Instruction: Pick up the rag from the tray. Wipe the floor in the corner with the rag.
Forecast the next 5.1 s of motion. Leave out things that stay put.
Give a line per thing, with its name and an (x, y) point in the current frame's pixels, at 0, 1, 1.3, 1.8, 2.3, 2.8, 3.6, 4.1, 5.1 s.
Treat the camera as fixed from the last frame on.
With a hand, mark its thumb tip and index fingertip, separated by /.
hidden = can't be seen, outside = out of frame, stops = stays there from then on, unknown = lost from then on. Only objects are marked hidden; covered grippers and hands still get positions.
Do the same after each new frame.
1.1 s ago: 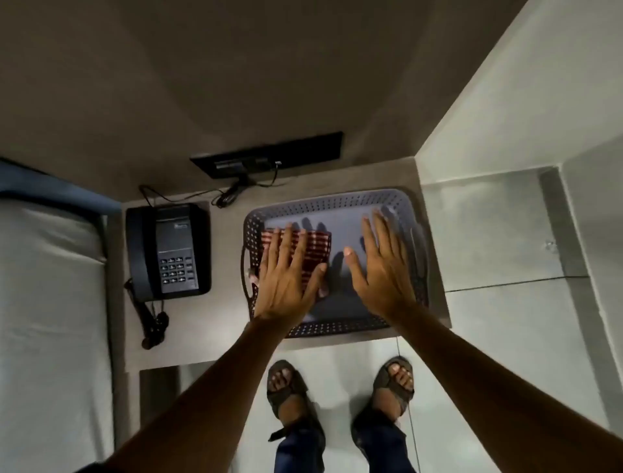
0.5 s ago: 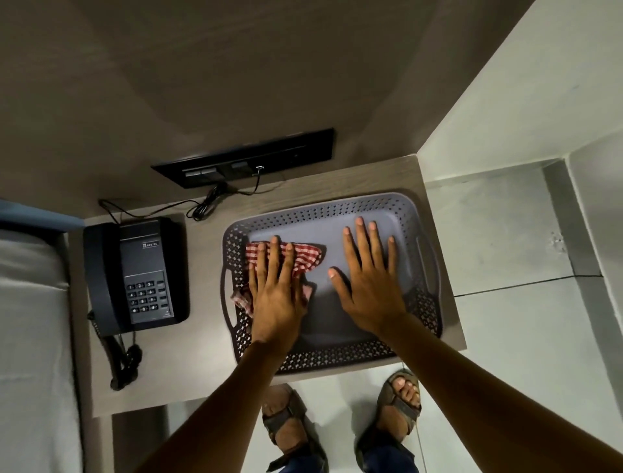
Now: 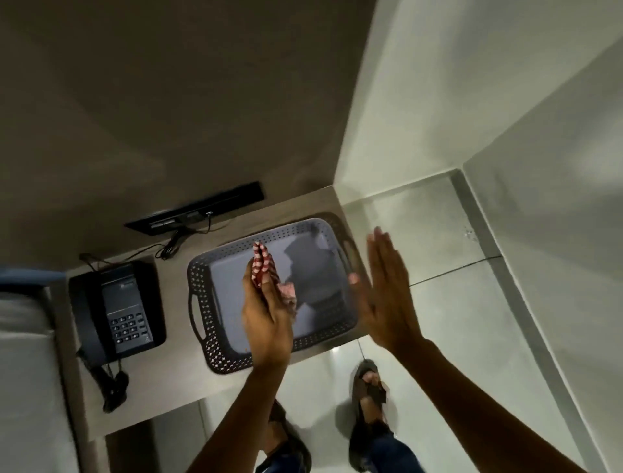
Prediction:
red and white checkered rag: (269, 275) (470, 253) (465, 233) (462, 237) (462, 235) (464, 238) (458, 226) (458, 225) (456, 233)
left hand: (268, 278)/(259, 261) (468, 252)/(467, 253) (468, 236)/(460, 229) (477, 246)/(468, 232) (478, 245)/(467, 231) (479, 247)/(468, 234) (476, 236)/(468, 222) (473, 238)/(467, 223) (465, 247)/(465, 234)
right hand: (355, 274)/(373, 236) (500, 293)/(512, 272) (472, 289)/(487, 269) (464, 291)/(486, 272) (463, 291)/(484, 273) stops

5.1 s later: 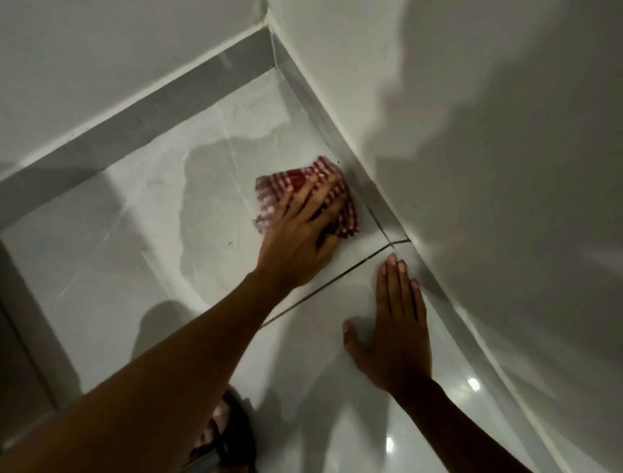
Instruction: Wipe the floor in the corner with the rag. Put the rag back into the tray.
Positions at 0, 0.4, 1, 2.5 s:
red and white checkered rag: (308, 198) (312, 222) (331, 216) hidden
left hand: (333, 229)/(335, 194) (332, 259)/(343, 224) (336, 245)/(354, 221) unknown

